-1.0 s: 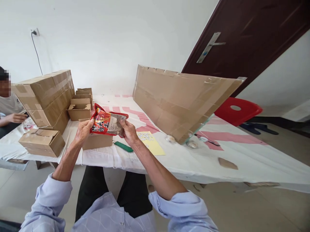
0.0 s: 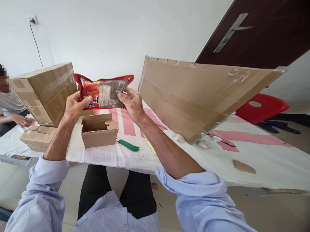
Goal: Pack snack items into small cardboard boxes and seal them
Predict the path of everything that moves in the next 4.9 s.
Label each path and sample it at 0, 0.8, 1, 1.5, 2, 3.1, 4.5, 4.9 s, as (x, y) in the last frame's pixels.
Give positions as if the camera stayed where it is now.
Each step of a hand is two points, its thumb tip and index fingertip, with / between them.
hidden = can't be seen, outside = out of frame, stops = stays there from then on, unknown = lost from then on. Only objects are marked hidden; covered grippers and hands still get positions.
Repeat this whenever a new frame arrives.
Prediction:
red snack packet: (104, 92) (74, 94) (75, 99) (87, 114) hidden hidden hidden hidden
empty open small cardboard box: (99, 131) (101, 132) (102, 135) (102, 131) (86, 118) (89, 103) (87, 107) (87, 107)
taped small cardboard box: (38, 138) (38, 138) (38, 138) (38, 138) (38, 138) (38, 138) (92, 138) (105, 138)
left hand: (94, 98)/(92, 94) (71, 101)/(67, 99) (73, 105)/(69, 103) (86, 113)/(82, 114) (80, 129)/(79, 130) (98, 115)/(96, 114) (81, 140)/(75, 132) (86, 143)/(84, 138)
right hand: (118, 92)/(116, 90) (111, 125)/(111, 126) (113, 126)/(113, 127) (112, 124)/(112, 127) (97, 113)/(98, 115) (130, 144)/(129, 143) (128, 147)/(128, 146) (129, 147)/(130, 145)

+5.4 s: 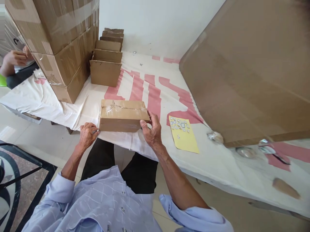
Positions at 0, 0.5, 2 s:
taped small cardboard box: (124, 115) (123, 115) (131, 112)
left hand: (98, 132)/(99, 132) (97, 130)/(98, 132) (130, 147)/(132, 148)
right hand: (141, 120)/(144, 110) (139, 121)/(144, 109) (135, 141)/(135, 147)

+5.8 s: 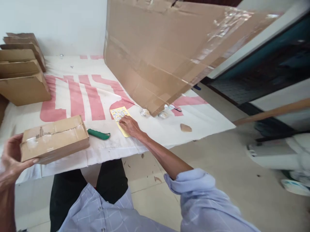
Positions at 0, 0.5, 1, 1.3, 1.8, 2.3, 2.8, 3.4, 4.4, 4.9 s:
taped small cardboard box: (55, 139) (68, 150) (64, 158) (63, 160) (61, 162) (63, 160) (64, 159) (61, 167) (66, 163) (66, 161)
left hand: (43, 161)/(24, 137) (45, 178)/(32, 150) (44, 187)/(30, 158) (40, 194)/(27, 162) (34, 194)/(22, 169) (42, 185)/(33, 159) (42, 187)/(35, 161) (44, 188)/(40, 165) (28, 181)/(37, 180) (29, 177)/(39, 176)
right hand: (121, 123)/(120, 125) (115, 124)/(115, 126) (82, 150)/(80, 142) (84, 155)/(81, 145) (85, 157)/(83, 146) (89, 148)/(86, 135) (98, 140)/(96, 137) (43, 170)/(42, 170) (38, 176)/(36, 181) (38, 176)/(39, 179)

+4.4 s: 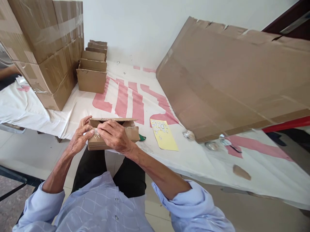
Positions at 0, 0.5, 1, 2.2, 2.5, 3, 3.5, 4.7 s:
left hand: (95, 130)/(92, 135) (95, 129)/(93, 134) (96, 126)/(93, 134) (101, 132)/(97, 134) (100, 131)/(97, 134) (99, 129)/(99, 131) (99, 127)/(97, 135) (102, 126)/(100, 133)
right hand: (100, 131)/(95, 134) (98, 132)/(95, 135) (100, 129)/(96, 133) (101, 126)/(104, 130) (103, 124)/(104, 129) (101, 125)/(100, 130) (101, 130)/(98, 134) (102, 133)/(98, 136)

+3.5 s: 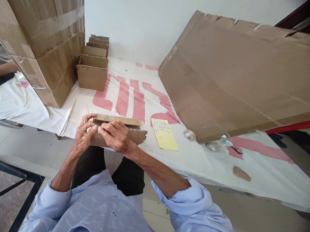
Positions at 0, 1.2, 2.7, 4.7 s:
taped small cardboard box: (118, 131) (117, 132) (118, 132) (102, 118)
crumpled ball of clear tape: (190, 135) (190, 135) (190, 135) (218, 125)
right hand: (100, 129)/(97, 132) (101, 132)/(97, 135) (102, 140)/(98, 144) (207, 126)/(206, 124)

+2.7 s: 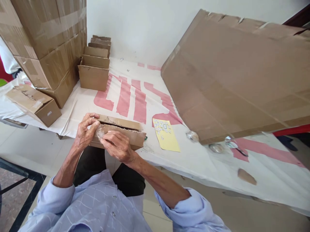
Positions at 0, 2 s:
taped small cardboard box: (119, 133) (103, 119)
crumpled ball of clear tape: (192, 136) (216, 126)
right hand: (103, 140)/(99, 144) (210, 127)/(209, 125)

